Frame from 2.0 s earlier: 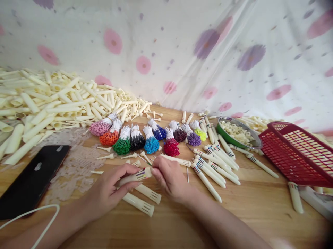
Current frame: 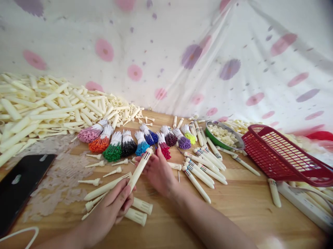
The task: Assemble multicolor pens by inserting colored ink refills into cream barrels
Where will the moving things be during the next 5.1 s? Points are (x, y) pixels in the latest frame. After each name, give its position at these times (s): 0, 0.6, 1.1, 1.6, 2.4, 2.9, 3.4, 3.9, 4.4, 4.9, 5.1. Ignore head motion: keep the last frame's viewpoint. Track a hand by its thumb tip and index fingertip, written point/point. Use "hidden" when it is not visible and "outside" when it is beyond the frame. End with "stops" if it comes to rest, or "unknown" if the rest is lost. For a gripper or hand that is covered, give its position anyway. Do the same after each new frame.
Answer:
cream multicolor pen with refills: (139, 169) (139, 171) (146, 172) (140, 169) (145, 173) (195, 137) hidden hidden hidden hidden hidden
cream slotted pen barrel with collar: (130, 214) (130, 214) (130, 214) (130, 214) (130, 214) (130, 214) (130, 214) (130, 181) (82, 149) (62, 158) (56, 155)
cream slotted pen barrel: (137, 204) (137, 204) (137, 204) (137, 204) (137, 204) (137, 204) (137, 204) (133, 167) (116, 166) stops
left hand: (134, 184)/(132, 197) (136, 186)/(142, 177) (140, 186)/(142, 194) (135, 177)/(137, 191) (140, 183)/(141, 198) (134, 174)/(137, 177) (135, 200)/(140, 193) (137, 181)/(137, 181) (95, 145)/(96, 139) (77, 143)/(77, 149) (75, 142)/(75, 149)
right hand: (160, 143)/(146, 155) (143, 158)/(135, 161) (160, 142)/(148, 157) (150, 152)/(138, 151) (162, 142)/(146, 152) (184, 141)/(187, 146) (189, 141)/(198, 152) (154, 163)/(157, 164) (136, 146)/(139, 150) (88, 135)/(87, 134) (88, 134)/(89, 134)

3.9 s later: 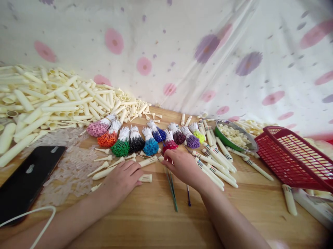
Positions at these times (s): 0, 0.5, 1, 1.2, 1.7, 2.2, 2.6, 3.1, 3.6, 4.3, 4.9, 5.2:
cream slotted pen barrel with collar: (139, 178) (94, 144) (74, 152) (69, 149) (71, 147) (88, 147) (83, 145) (83, 154) (130, 194) (127, 171) stops
cream slotted pen barrel: (143, 164) (128, 163) stops
pink ink refill: hidden hidden hidden hidden hidden (96, 128) (97, 126) (146, 122) (154, 151) (155, 150) (149, 157) (144, 162)
left hand: (144, 178)/(144, 178) (104, 139)/(106, 134) (87, 136)/(87, 143) (85, 135)/(85, 142) (87, 135)/(87, 142) (101, 139)/(98, 136) (89, 130)/(90, 130) (105, 148)/(107, 148) (147, 185)/(151, 190) (143, 172)/(141, 171) (143, 173)/(138, 170) (141, 172)/(137, 169)
right hand: (162, 160)/(165, 162) (144, 142)/(147, 147) (97, 129)/(95, 128) (96, 128)/(97, 128) (100, 127)/(99, 125) (103, 134)/(100, 133) (94, 141)/(91, 140) (156, 113)/(158, 116) (167, 137)/(168, 141) (171, 137)/(172, 139) (156, 147)/(158, 150) (143, 158)/(147, 162)

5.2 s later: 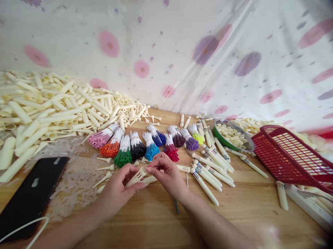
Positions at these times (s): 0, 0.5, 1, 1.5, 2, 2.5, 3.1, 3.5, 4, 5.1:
cream slotted pen barrel with collar: (130, 184) (131, 185) (126, 194) (128, 192) (127, 197) (126, 198) (129, 196) (133, 193) (137, 196) (135, 190)
left hand: (143, 180)/(140, 177) (145, 180)/(142, 180) (140, 180)/(142, 184) (142, 177)/(144, 182) (143, 179)/(149, 190) (143, 176)/(150, 191) (146, 176)/(150, 190) (145, 179)/(146, 193) (150, 184)/(152, 192) (146, 177)/(149, 181)
right hand: (145, 168)/(149, 170) (151, 177)/(144, 178) (150, 187)/(144, 180) (150, 182)/(145, 179) (158, 177)/(154, 176) (154, 179)/(147, 181) (149, 175)/(148, 180) (148, 179)/(149, 181) (155, 188)/(154, 186) (155, 181)/(151, 175)

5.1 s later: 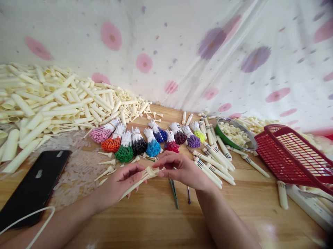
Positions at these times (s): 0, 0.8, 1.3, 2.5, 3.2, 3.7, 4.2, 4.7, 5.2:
cream slotted pen barrel with collar: (135, 185) (118, 175) (94, 164) (113, 172) (130, 183) (130, 187) (130, 188) (128, 188) (128, 182)
orange ink refill: hidden hidden hidden (148, 139) (154, 161) (155, 161) (154, 163) (144, 169) (139, 171)
left hand: (147, 172)/(149, 176) (129, 155)/(130, 156) (95, 145)/(97, 146) (119, 155)/(122, 158) (139, 171)/(141, 170) (141, 173)/(144, 174) (142, 172)/(145, 173) (140, 172)/(142, 171) (135, 176)/(140, 171)
right hand: (156, 176)/(151, 170) (154, 153)/(153, 154) (106, 150)/(109, 139) (167, 132)/(169, 130) (165, 152)/(167, 149) (164, 148)/(165, 147) (161, 151)/(164, 150) (146, 170)/(147, 166) (163, 165)/(166, 171)

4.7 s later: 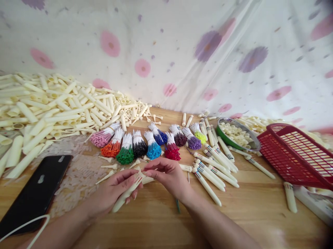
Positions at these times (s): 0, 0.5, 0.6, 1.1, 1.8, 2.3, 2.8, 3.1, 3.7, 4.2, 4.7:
cream slotted pen barrel with collar: (128, 192) (128, 186) (128, 184) (129, 185) (125, 199) (126, 200) (127, 199) (132, 193) (132, 185) (132, 185) (118, 169)
teal tweezers: (177, 203) (177, 203) (177, 203) (174, 173) (156, 183) (153, 186) (154, 187) (156, 184) (156, 178) (156, 177) (162, 188)
orange ink refill: (143, 173) (139, 175) (138, 174) (138, 188) (138, 194) (138, 196) hidden hidden hidden hidden hidden
left hand: (139, 176)/(142, 175) (135, 179)/(140, 174) (136, 182)/(139, 173) (132, 188)/(138, 180) (132, 187)/(137, 204) (135, 187)/(139, 208) (135, 192)/(141, 197) (137, 192)/(142, 188) (137, 186)/(142, 179) (138, 186)/(142, 179) (126, 162)/(125, 160)
right hand: (145, 173)/(146, 169) (163, 168)/(167, 174) (169, 175)/(174, 177) (177, 177)/(176, 180) (163, 182)/(159, 182) (155, 187)/(157, 190) (158, 187)/(162, 194) (161, 181)/(161, 189) (161, 177)/(159, 181) (159, 176)/(158, 180) (163, 193)/(162, 189)

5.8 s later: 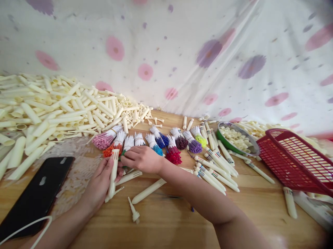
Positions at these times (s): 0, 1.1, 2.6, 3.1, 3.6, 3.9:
cream slotted pen barrel with collar: (113, 173) (133, 181) (128, 180) (130, 188) (132, 188) (133, 187)
teal tweezers: (174, 198) (174, 198) (169, 196) (162, 186) (157, 188) (158, 187)
green ink refill: (124, 154) (160, 163) (138, 177) (138, 194) (140, 192) (143, 190)
left hand: (119, 157)/(119, 162) (136, 182)/(142, 172) (133, 181)/(131, 175) (129, 186)/(130, 185) (127, 187)/(132, 185) (132, 186)/(136, 184)
right hand: (124, 162)/(124, 160) (172, 156)/(175, 154) (167, 203)/(166, 195) (172, 186)/(166, 182) (167, 189)/(161, 191) (168, 189)/(163, 193)

